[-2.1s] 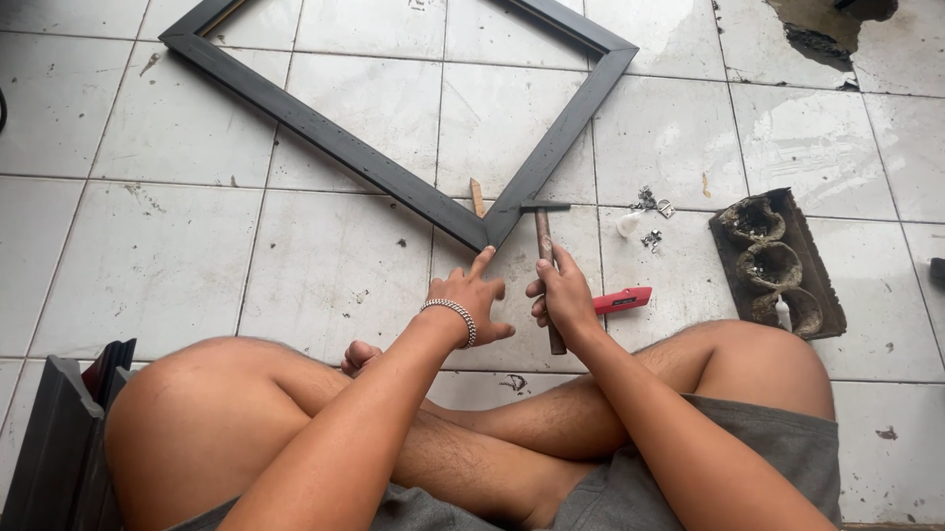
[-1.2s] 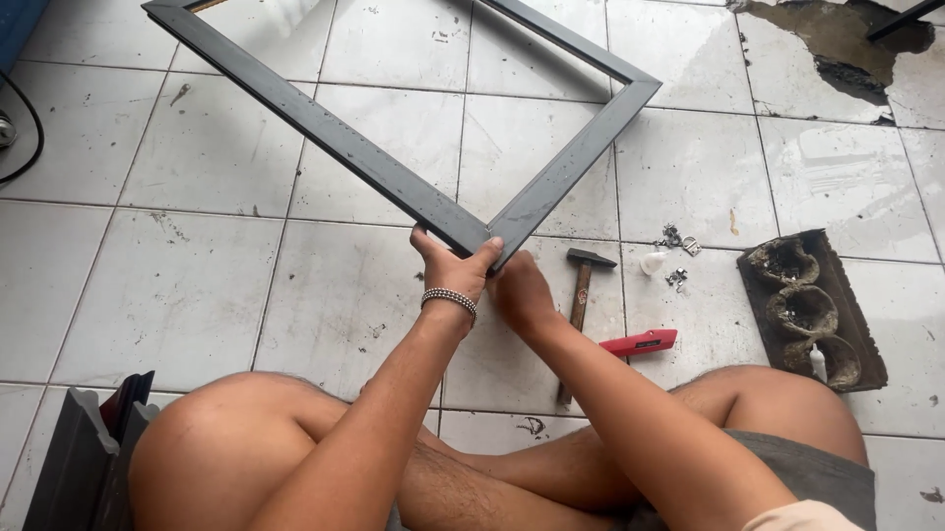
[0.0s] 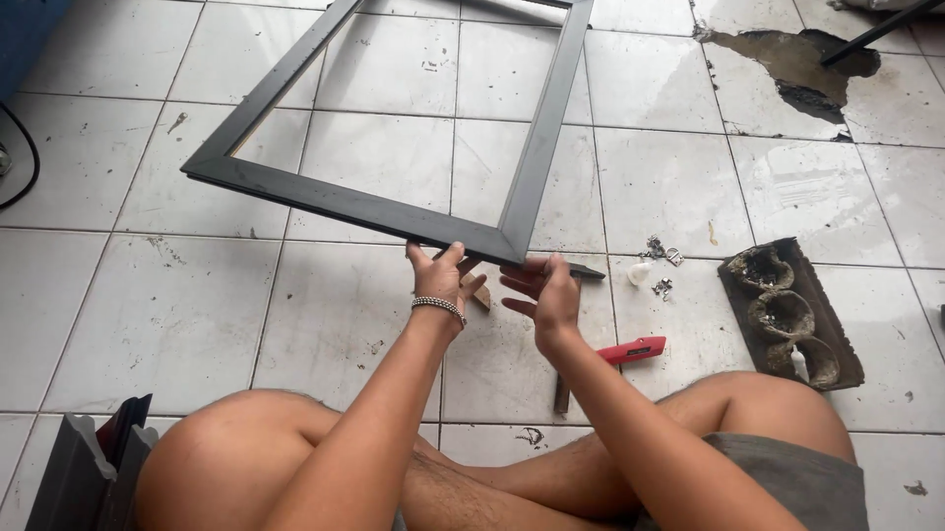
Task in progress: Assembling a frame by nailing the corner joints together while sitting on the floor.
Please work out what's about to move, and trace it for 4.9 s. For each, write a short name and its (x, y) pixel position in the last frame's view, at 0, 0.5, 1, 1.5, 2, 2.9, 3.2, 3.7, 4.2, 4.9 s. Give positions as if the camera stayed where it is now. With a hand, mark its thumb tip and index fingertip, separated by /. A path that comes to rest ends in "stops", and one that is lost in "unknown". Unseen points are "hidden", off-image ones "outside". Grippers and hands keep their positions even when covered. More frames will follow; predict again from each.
dark grey picture frame: (421, 100) (435, 138) (453, 141) (440, 141) stops
small metal nail: hidden hidden hidden hidden hidden (668, 259) (607, 260) (505, 280) (479, 301) (485, 307)
left hand: (461, 246)/(411, 241) (445, 272)/(395, 257) (450, 296)/(424, 281) (495, 282)/(458, 323) (482, 324)/(475, 325) (482, 353)/(479, 334) (483, 372)/(480, 344) (487, 386)/(486, 351) stops
right hand: (550, 256)/(519, 263) (449, 348)/(439, 337) (658, 284)/(665, 294) (685, 304)/(682, 296) (664, 283)/(661, 276) (669, 257)/(675, 255) (609, 264)/(613, 256) (505, 283)/(506, 265) (493, 303)/(476, 292) (494, 305)/(486, 264)

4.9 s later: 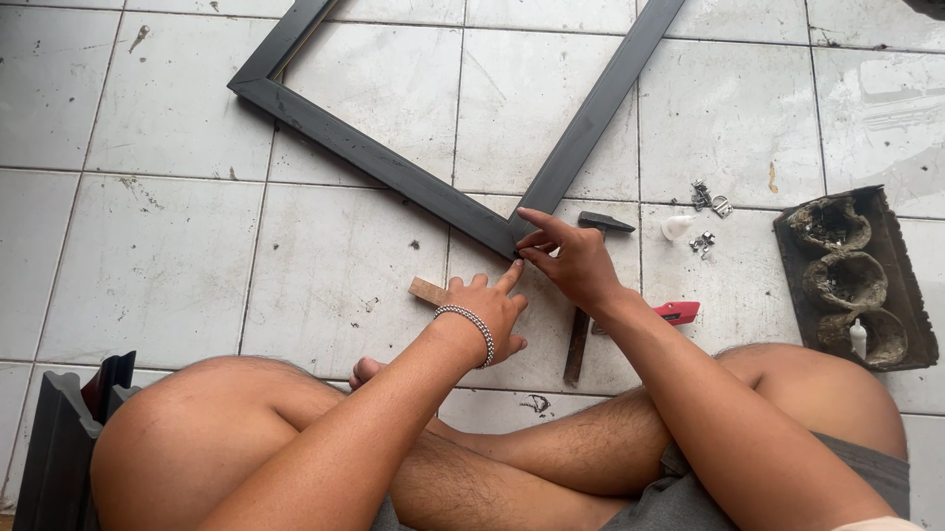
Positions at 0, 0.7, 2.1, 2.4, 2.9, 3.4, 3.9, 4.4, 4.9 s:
wooden-handled hammer: (585, 292) (583, 290) (567, 281) (570, 280) (566, 287) (598, 288) stops
small wooden wedge: (431, 292) (431, 292) (431, 292) (431, 292) (431, 292) (431, 292) (504, 301) (546, 169) (496, 195)
left hand: (517, 343)/(515, 305) (513, 342)/(513, 305) (533, 363)/(510, 324) (535, 362)/(512, 324) (533, 362)/(512, 323) (516, 339)/(508, 316) (475, 277)/(496, 274) (473, 254)/(474, 199) (469, 252)/(473, 207)
right hand: (528, 250)/(521, 204) (579, 275)/(602, 241) (572, 293)/(553, 247) (574, 292)/(555, 248) (567, 294)/(550, 248) (587, 275)/(593, 260) (536, 280)/(533, 266) (540, 186)/(579, 134) (495, 187)/(494, 194)

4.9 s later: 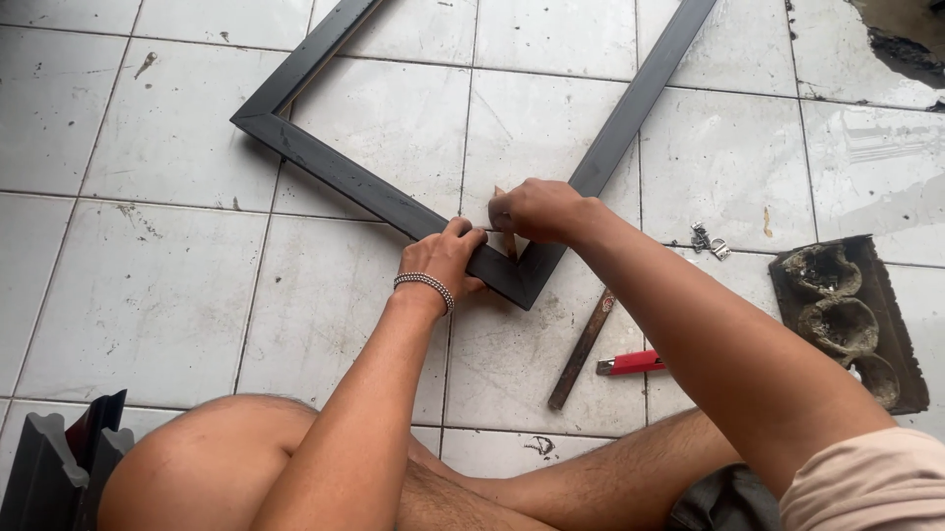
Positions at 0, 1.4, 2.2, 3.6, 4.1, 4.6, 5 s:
left hand: (476, 284)/(481, 238) (530, 333)/(529, 272) (545, 347)/(545, 344) (523, 382)/(518, 337) stops
right hand: (505, 221)/(502, 227) (764, 235)/(767, 253) (730, 298)/(725, 290) (529, 266)/(516, 230) (546, 267)/(541, 238) (524, 268)/(522, 262) (522, 271)/(518, 260)

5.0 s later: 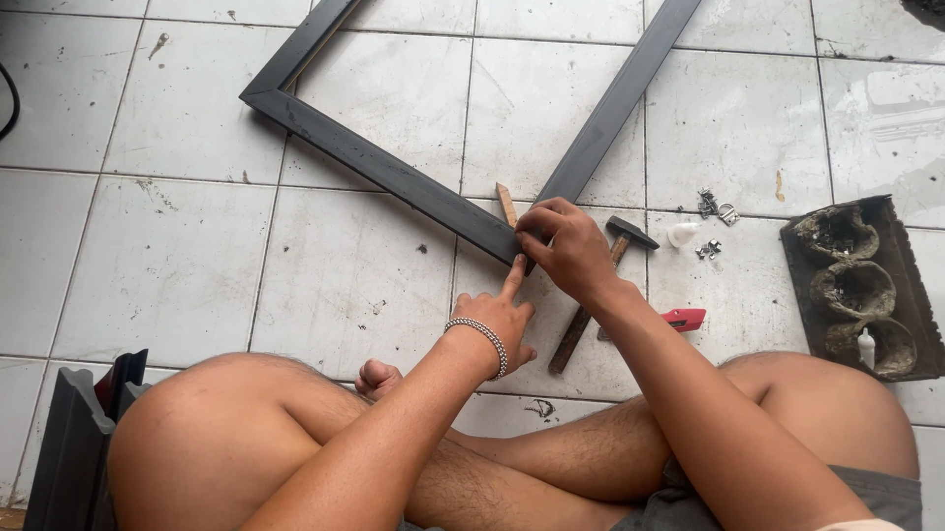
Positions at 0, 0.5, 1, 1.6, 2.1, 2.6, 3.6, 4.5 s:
wooden-handled hammer: (595, 289) (595, 289) (595, 289) (624, 275) (577, 267) (566, 265) (566, 277) (613, 293)
left hand: (527, 351)/(523, 310) (525, 349)/(522, 308) (526, 347)/(520, 307) (530, 346)/(528, 307) (530, 352)/(527, 313) (544, 364)/(522, 323) (544, 363)/(519, 319) (523, 267)/(493, 258)
right hand: (523, 236)/(519, 226) (532, 235)/(525, 227) (534, 229)/(530, 220) (611, 280)/(617, 265) (581, 290)/(581, 244) (570, 282)/(552, 235) (566, 282)/(549, 232) (607, 271)/(627, 247)

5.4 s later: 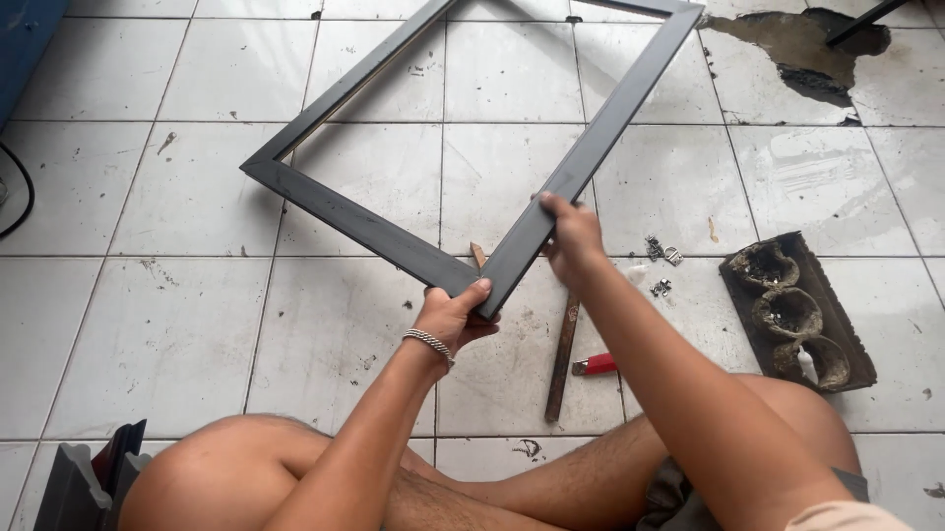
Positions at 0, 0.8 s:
dark grey picture frame: (472, 136) (435, 131)
left hand: (485, 284)/(455, 293) (411, 206)/(415, 210)
right hand: (541, 194)/(550, 198) (509, 243)/(492, 251)

